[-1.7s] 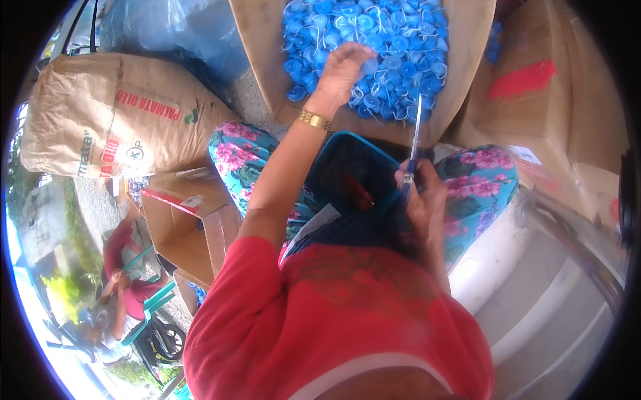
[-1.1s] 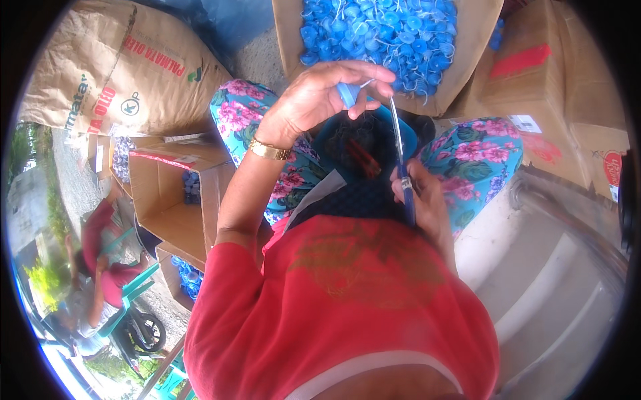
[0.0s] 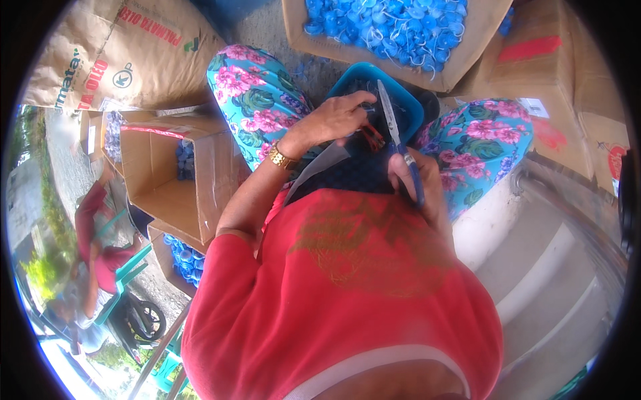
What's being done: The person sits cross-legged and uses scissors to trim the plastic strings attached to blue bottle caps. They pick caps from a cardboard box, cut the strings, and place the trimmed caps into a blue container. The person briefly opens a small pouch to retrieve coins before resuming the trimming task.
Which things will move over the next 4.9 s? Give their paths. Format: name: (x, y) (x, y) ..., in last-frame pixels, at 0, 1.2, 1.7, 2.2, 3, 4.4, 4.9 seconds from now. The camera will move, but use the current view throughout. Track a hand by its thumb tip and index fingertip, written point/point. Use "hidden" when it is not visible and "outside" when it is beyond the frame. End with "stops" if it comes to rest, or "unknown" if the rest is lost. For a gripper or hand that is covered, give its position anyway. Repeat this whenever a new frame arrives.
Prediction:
blue-handled scissors: (399, 145) (427, 135) (422, 132) (424, 124) (431, 139) (433, 138) (417, 119)
blue bottle cap with string: hidden hidden hidden (401, 32) (375, 58) hidden hidden
left hand: (372, 115)/(379, 107) (372, 33)/(364, 31) (372, 41)/(358, 38) (356, 15)/(374, 20) (387, 32)/(422, 36) (330, 90)/(343, 69) (220, 65)/(215, 52)
right hand: (393, 154)/(394, 175) (416, 144)/(414, 159) (409, 139)/(413, 159) (415, 133)/(412, 151) (413, 159)/(426, 159) (424, 144)/(420, 163) (409, 127)/(411, 145)

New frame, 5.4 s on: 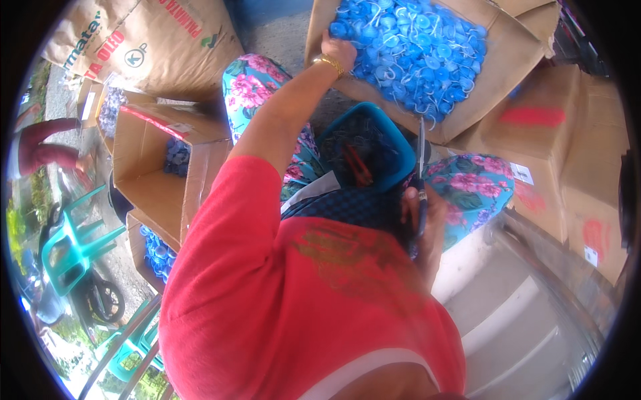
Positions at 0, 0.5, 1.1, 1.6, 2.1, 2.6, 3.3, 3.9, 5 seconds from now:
blue-handled scissors: (421, 180) (405, 179) (400, 178) (405, 177) (388, 187) (392, 182) (389, 181) (414, 168) (399, 122)
blue bottle cap with string: hidden (358, 70) (389, 118) (358, 130) (354, 120) (360, 128) (358, 152) hidden hidden
left hand: (346, 56)/(344, 51) (367, 67)/(366, 66) (389, 102)/(405, 109) (366, 112)/(389, 114) (359, 98)/(388, 109) (368, 106)/(397, 120) (370, 137)/(391, 139) (201, 98)/(205, 88) (198, 133)/(199, 135)
right hand: (406, 187)/(407, 202) (392, 186)/(395, 200) (386, 187)/(391, 202) (397, 183)/(389, 199) (378, 211)/(383, 212) (378, 200)/(385, 207) (375, 197)/(381, 210) (412, 141)/(407, 157) (391, 118)/(388, 136)

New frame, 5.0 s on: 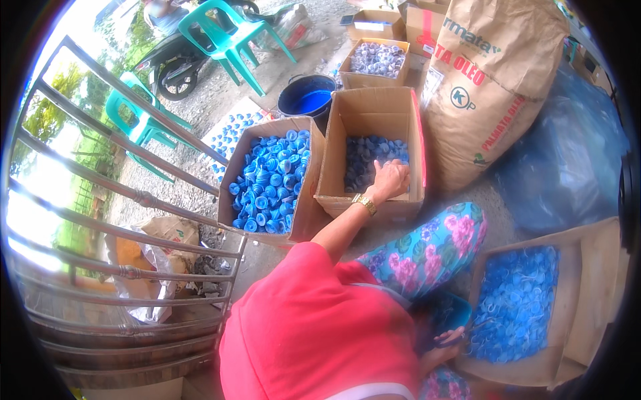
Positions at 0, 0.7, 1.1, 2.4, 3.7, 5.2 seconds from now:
blue-handled scissors: (463, 333) (455, 332) (456, 335) (450, 314) (434, 311) hidden
left hand: (407, 177)/(403, 177) (448, 160)/(432, 113) (492, 179)/(492, 126) (370, 136)/(444, 65) (503, 222)/(534, 210) (509, 231)/(512, 245)
right hand: (465, 327)/(449, 330) (460, 326)/(448, 329) (460, 328)/(449, 330) (438, 314)/(435, 327) (418, 321)/(423, 325) unknown

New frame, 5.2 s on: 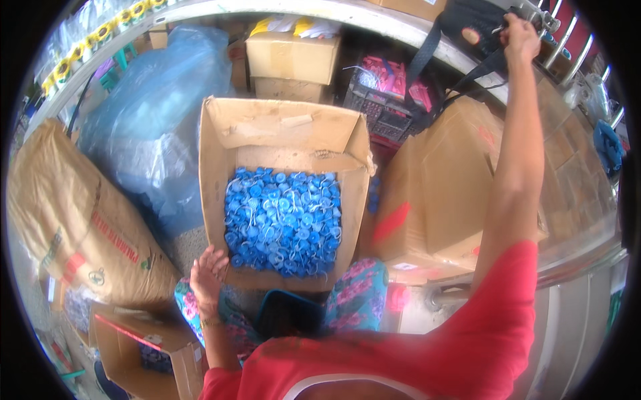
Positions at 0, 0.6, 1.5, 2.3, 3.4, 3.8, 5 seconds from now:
black dotted shoulder bag: (475, 25) outside (171, 357) (164, 383) (166, 375) (163, 369) (168, 353)
left hand: (194, 260)/(212, 247) (118, 322)/(113, 291) (163, 336)/(147, 325) (168, 341)/(153, 340) (189, 329)/(164, 316) (179, 331)/(156, 325) (179, 331)/(157, 329)
right hand: (506, 14)/(508, 20) (198, 229)/(198, 216) (217, 276)/(220, 255) (226, 286)/(214, 271) (236, 334)/(218, 326) (227, 336)/(206, 328) (237, 348)/(225, 343)

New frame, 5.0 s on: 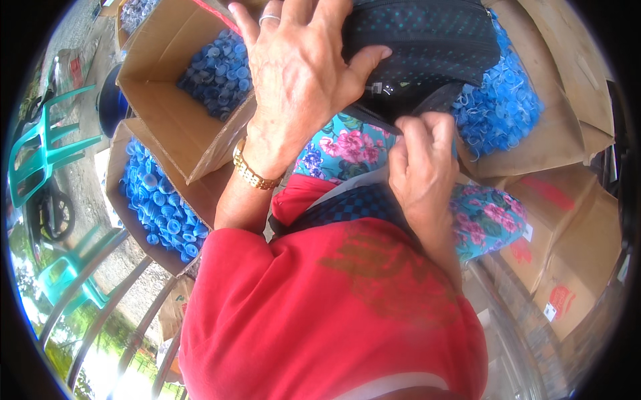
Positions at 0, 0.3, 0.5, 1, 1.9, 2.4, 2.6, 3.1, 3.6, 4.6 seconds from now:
black dotted shoulder bag: (406, 55) (404, 58) (399, 61) (416, 62) (423, 53) (428, 43) (408, 43) (380, 50) (384, 54) (369, 68)
left hand: (369, 49)/(345, 13) (357, 54)/(337, 13) (351, 52)/(339, 16) (361, 41)/(352, 11) (363, 52)/(352, 20) (335, 83)/(325, 70) (296, 71)/(276, 62) (294, 87)/(276, 78) (300, 98)/(283, 90) (282, 117)/(268, 99)
right hand: (401, 140)/(400, 123) (394, 141)/(392, 125) (376, 137)/(367, 124) (312, 104)/(308, 95) (352, 83)/(374, 95) (361, 76)/(381, 92) (456, 96)/(460, 114) (476, 119)/(473, 104) (482, 115)/(484, 101) (435, 131)/(430, 112)

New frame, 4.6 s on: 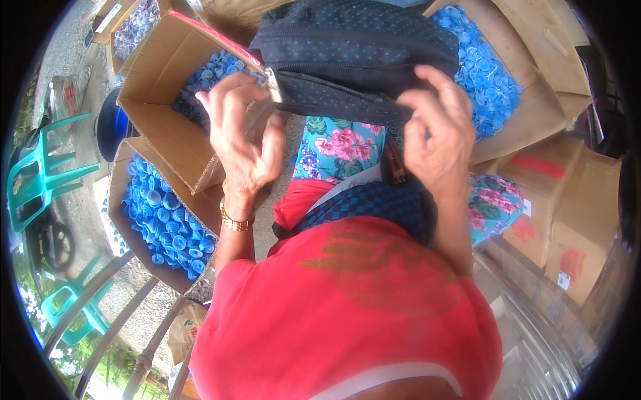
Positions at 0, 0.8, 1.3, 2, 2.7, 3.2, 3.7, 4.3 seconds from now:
black dotted shoulder bag: (356, 62) (367, 69) (365, 62) (362, 77) stops
blue patterned coin purse with keys: hidden (371, 85) (436, 79) outside (455, 33) (458, 17) outside outside
left hand: (284, 115)/(271, 98) (320, 110)/(354, 37) (337, 87)/(330, 68) outside outside/(470, 21) outside/(476, 10) outside outside
right hand: (420, 112)/(412, 96) (398, 109)/(393, 98) (476, 71)/(483, 57) (453, 46)/(468, 26) (510, 14)/(507, 15) outside (448, 14)/outside (460, 2)/outside

